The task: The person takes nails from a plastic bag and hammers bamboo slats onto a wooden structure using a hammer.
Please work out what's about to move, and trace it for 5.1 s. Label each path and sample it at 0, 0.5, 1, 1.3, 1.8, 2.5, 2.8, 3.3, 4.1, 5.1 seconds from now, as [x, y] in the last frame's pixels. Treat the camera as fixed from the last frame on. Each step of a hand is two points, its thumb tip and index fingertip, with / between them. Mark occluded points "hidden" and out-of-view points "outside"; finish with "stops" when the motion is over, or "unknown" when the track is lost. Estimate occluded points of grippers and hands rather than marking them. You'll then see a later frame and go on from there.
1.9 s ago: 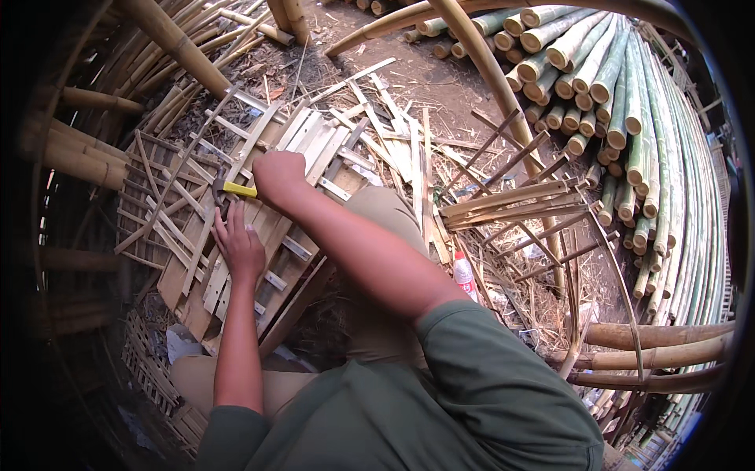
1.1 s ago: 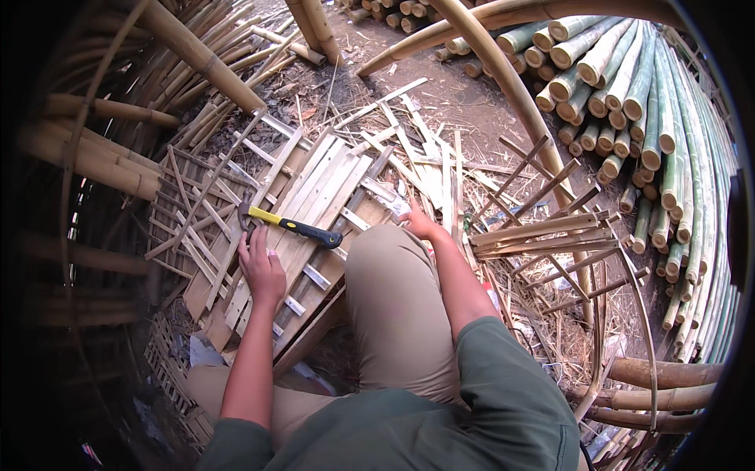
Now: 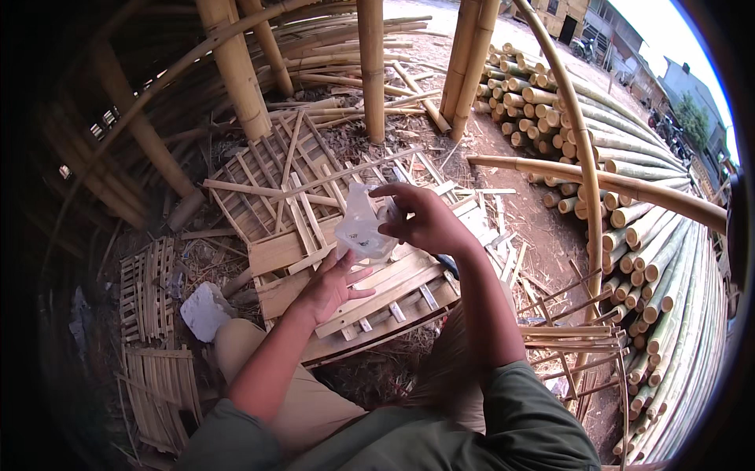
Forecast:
small translucent plastic bag: [365, 226] [357, 239] [363, 238] [362, 237] [361, 239] [359, 233] [364, 232] [392, 285] [410, 301] [384, 276]
left hand: [352, 253]/[356, 243] [365, 271]/[366, 258] [361, 276]/[366, 260] [357, 273]/[361, 258] [357, 273]/[360, 259] [356, 270]/[358, 253] [357, 263]/[357, 249] [358, 280]/[372, 272] [377, 293]/[385, 287] [357, 266]/[363, 253]
right hand: [383, 231]/[374, 198] [384, 244]/[377, 238] [390, 257]/[373, 254] [384, 258]/[374, 255] [373, 264]/[373, 258] [377, 254]/[378, 244] [382, 247]/[384, 237] [434, 205]/[433, 209] [436, 294]/[425, 293] [392, 265]/[392, 271]

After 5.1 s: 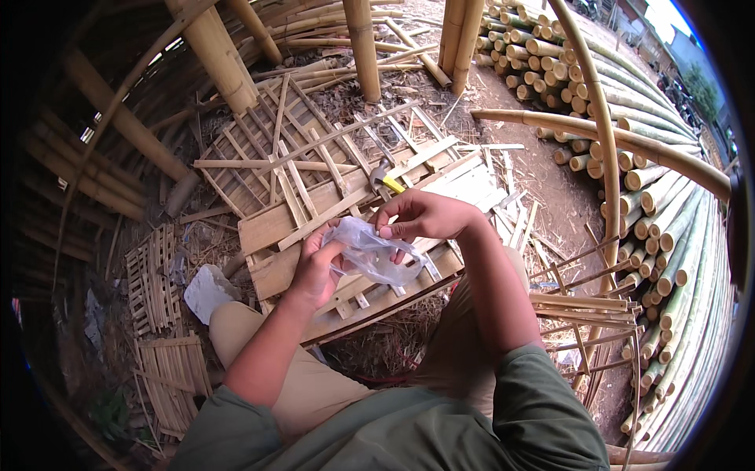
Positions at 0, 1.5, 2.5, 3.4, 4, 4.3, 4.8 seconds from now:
claw hammer with yellow and black handle: [399, 188] [399, 188] [399, 188] [451, 121] [437, 150] [435, 155] [444, 150]
small translucent plastic bag: [372, 252] [516, 203] hidden hidden hidden hidden hidden
small bunch of nails: hidden [365, 233] [362, 224] [327, 226] [342, 242] stops
left hand: [347, 238]/[353, 223] [359, 244]/[366, 225] [357, 225]/[362, 222] [332, 224]/[333, 223] [342, 240]/[346, 239] stops
right hand: [384, 236]/[385, 242] [528, 196]/[527, 196] [368, 224]/[376, 231] [451, 152]/[466, 169] [441, 161]/[443, 154] [444, 168]/[446, 160] [448, 160]/[457, 164]

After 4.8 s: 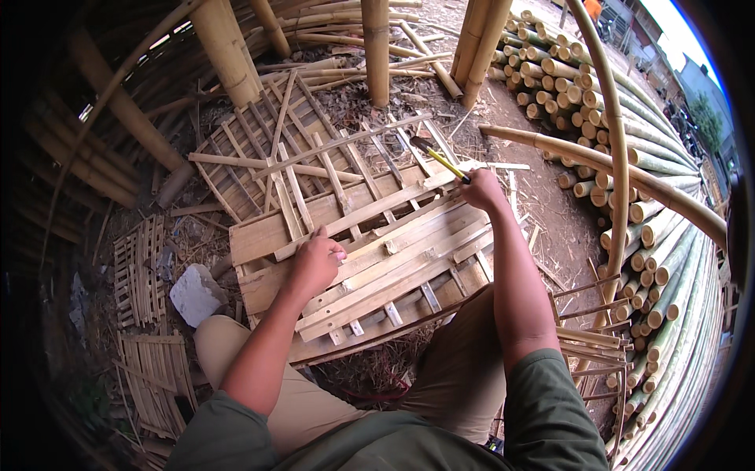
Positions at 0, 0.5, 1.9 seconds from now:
claw hammer with yellow and black handle: [454, 170] [455, 163] [487, 161]
small bunch of nails: [341, 258] [309, 226] [415, 172]
left hand: [342, 257]/[343, 255] [319, 226]/[320, 225] [428, 176]/[425, 172]
right hand: [457, 180]/[466, 185] [460, 174]/[464, 176] [485, 177]/[490, 194]

